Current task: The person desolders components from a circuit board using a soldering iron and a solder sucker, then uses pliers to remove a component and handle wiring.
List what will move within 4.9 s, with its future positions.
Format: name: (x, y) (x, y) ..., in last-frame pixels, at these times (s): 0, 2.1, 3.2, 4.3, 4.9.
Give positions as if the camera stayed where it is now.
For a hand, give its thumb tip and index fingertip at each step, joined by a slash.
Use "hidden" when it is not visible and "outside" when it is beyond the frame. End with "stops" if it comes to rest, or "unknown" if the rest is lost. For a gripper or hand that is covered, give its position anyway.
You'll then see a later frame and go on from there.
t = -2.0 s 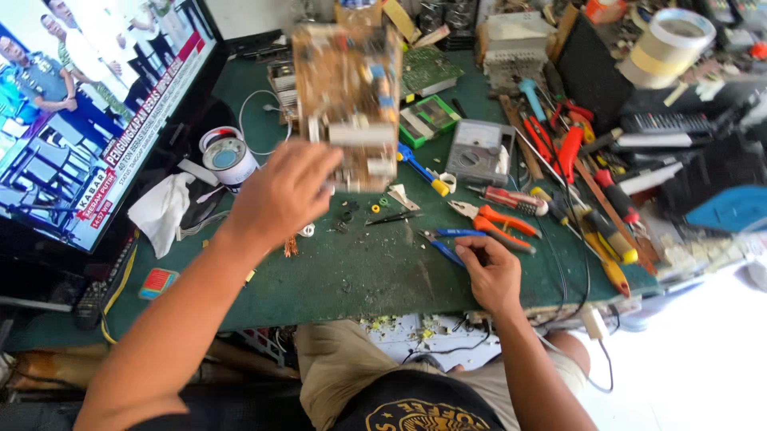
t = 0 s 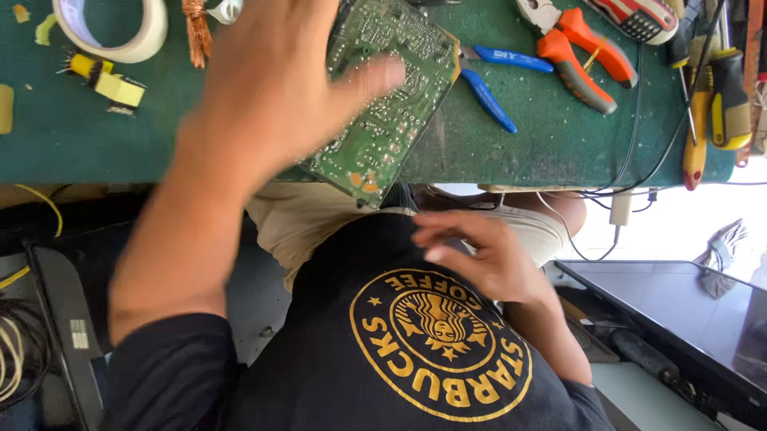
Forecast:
blue and yellow solder sucker: hidden outside (88, 83) (138, 85) (447, 271)
teal-handled soldering iron: hidden (755, 253) (714, 234) (672, 205) (682, 260)
right hand: (432, 257)/(421, 219) outside (748, 261)/(733, 249) (697, 213)/(672, 232) (728, 324)/(709, 282)

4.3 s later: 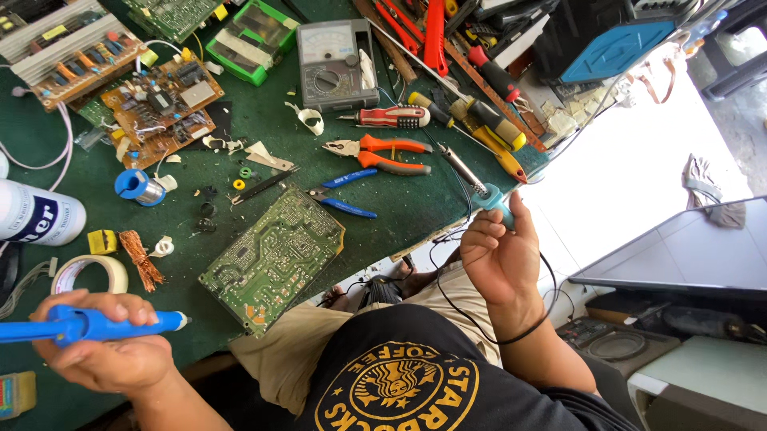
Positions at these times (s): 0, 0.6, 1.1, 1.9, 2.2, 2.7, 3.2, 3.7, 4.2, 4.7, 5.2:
green and brown circuit board: (273, 259) (273, 259) (273, 259) (273, 259) (273, 259) (270, 255) (258, 242) (256, 218) (278, 251) (286, 248) (286, 248)
blue and yellow solder sucker: (78, 326) (353, 336) (362, 336) (146, 322) (133, 342) (214, 336) (176, 337) (122, 321) (232, 344) (239, 333) (239, 331)
teal-handled soldering iron: (493, 201) (471, 241) (384, 318) (386, 290) (405, 275) (383, 276) (331, 195) (361, 125) (382, 281) (356, 310) (350, 314)
left hand: (69, 344)/(81, 301) (385, 390)/(352, 306) (420, 395)/(401, 322) (83, 348)/(128, 304) (175, 317)/(156, 314) (256, 339)/(220, 323) (227, 318)/(185, 313) (168, 291)/(137, 293) (279, 337)/(243, 328) (281, 330)/(246, 322) (281, 330)/(245, 322)
right hand: (515, 196)/(502, 219) (516, 266)/(499, 244) (420, 347)/(418, 309) (403, 314)/(412, 279) (410, 294)/(430, 274) (387, 287)/(403, 266) (350, 212)/(355, 193) (362, 131)/(377, 85) (388, 296)/(404, 275) (364, 321)/(364, 308) (358, 330)/(359, 316)

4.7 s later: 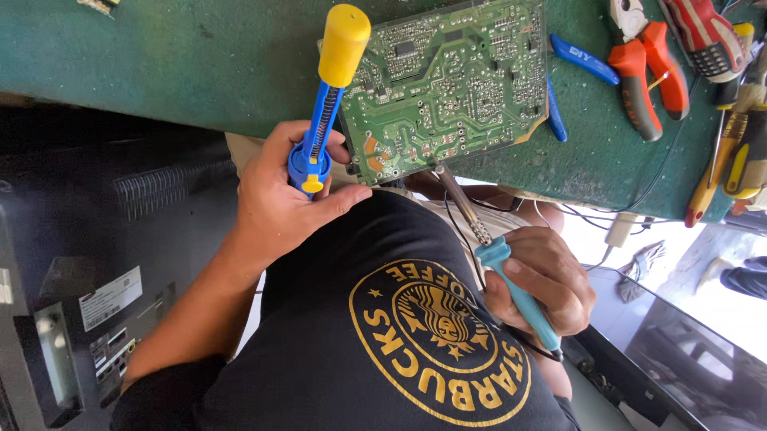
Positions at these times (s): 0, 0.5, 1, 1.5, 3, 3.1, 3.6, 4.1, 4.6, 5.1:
teal-handled soldering iron: (494, 255) (481, 252) (478, 253) (476, 253) (478, 255) (478, 255) (478, 253) (478, 254) (486, 248) (487, 246)
left hand: (367, 190)/(331, 146) (368, 191)/(331, 146) (368, 191)/(333, 145) (369, 190)/(333, 143) (367, 184)/(333, 147) (366, 183)/(331, 144) (365, 183)/(331, 146) (365, 183)/(330, 145) (365, 172)/(331, 133) (365, 173)/(331, 131)
right hand: (492, 273)/(513, 266) (480, 277)/(495, 266) (472, 278)/(489, 267) (470, 276)/(487, 269) (470, 279)/(489, 270) (471, 277)/(491, 268) (474, 275)/(493, 269) (474, 277)/(493, 267) (484, 270)/(505, 263) (487, 268)/(506, 263)

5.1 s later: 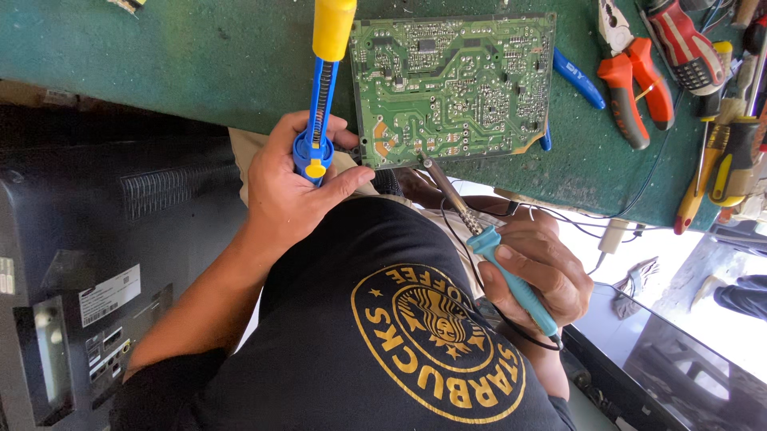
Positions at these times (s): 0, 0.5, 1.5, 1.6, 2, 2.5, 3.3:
blue and yellow solder sucker: (315, 141) (217, 155) (397, 145) (400, 144) (399, 137) (438, 172) (465, 284)
teal-handled soldering iron: (485, 242) (486, 241) (490, 248) (490, 248) (488, 247) (492, 249) (583, 309)
left hand: (370, 170)/(338, 130) (169, 209)/(245, 126) (391, 271)/(414, 78) (398, 267)/(419, 75) (425, 205)/(425, 77) (460, 236)/(466, 126) (480, 365)/(488, 264)
right hand: (485, 263)/(503, 257) (483, 262)/(503, 257) (488, 271)/(503, 259) (486, 270)/(502, 260) (484, 270)/(502, 259) (488, 273)/(506, 261) (613, 369)/(613, 326)

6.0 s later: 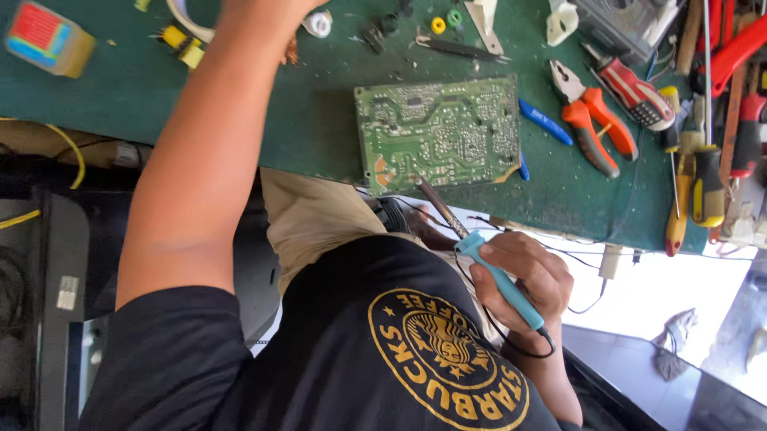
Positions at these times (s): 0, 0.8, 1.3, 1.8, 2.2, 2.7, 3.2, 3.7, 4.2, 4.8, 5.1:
blue and yellow solder sucker: hidden (344, 141) (354, 152) (350, 150) (354, 152) (351, 149) (353, 149) (356, 151) (362, 150) (366, 149) (339, 137)
blue solder wire spool: hidden (365, 165) (369, 177) (360, 173) (363, 176) (361, 172) (362, 173) (363, 176) (367, 175) (371, 173) (351, 156)
left hand: (358, 8)/outside (382, 191)/(353, 138) (387, 203)/(366, 151) (384, 199)/(361, 146) (387, 201)/(364, 147) (386, 198)/(362, 144) (387, 198)/(365, 145) (389, 202)/(366, 146) (394, 202)/(369, 145) (397, 198)/(372, 143) (376, 187)/(346, 131)

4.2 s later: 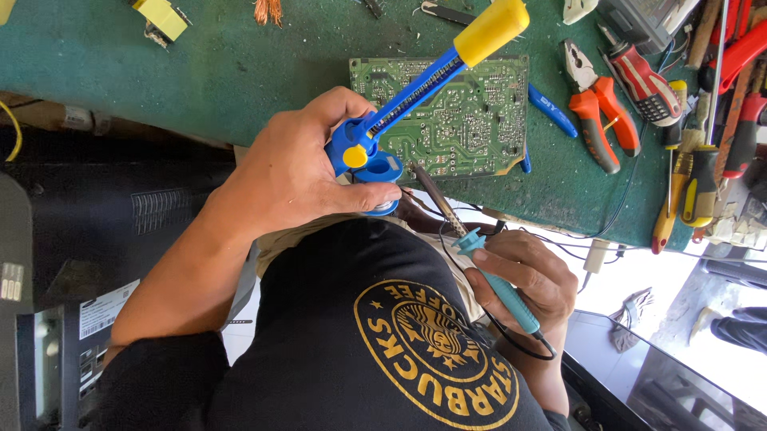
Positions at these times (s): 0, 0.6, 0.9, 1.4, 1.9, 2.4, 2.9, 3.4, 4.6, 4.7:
blue and yellow solder sucker: (360, 136) (364, 136) (335, 122) (271, 80) (276, 76) (201, 90) (298, 66) (359, 92) (382, 97) (382, 97)
blue solder wire spool: (379, 181) (383, 178) (366, 162) (303, 87) (309, 89) stops
left hand: (394, 197)/(367, 130) (396, 192)/(371, 129) (374, 180)/(343, 115) (322, 119)/(265, 61) (337, 123)/(268, 58) (137, 91)/(247, 66) (299, 117)/(314, 21) (362, 157)/(392, 33) (394, 164)/(415, 42) (396, 165)/(417, 42)

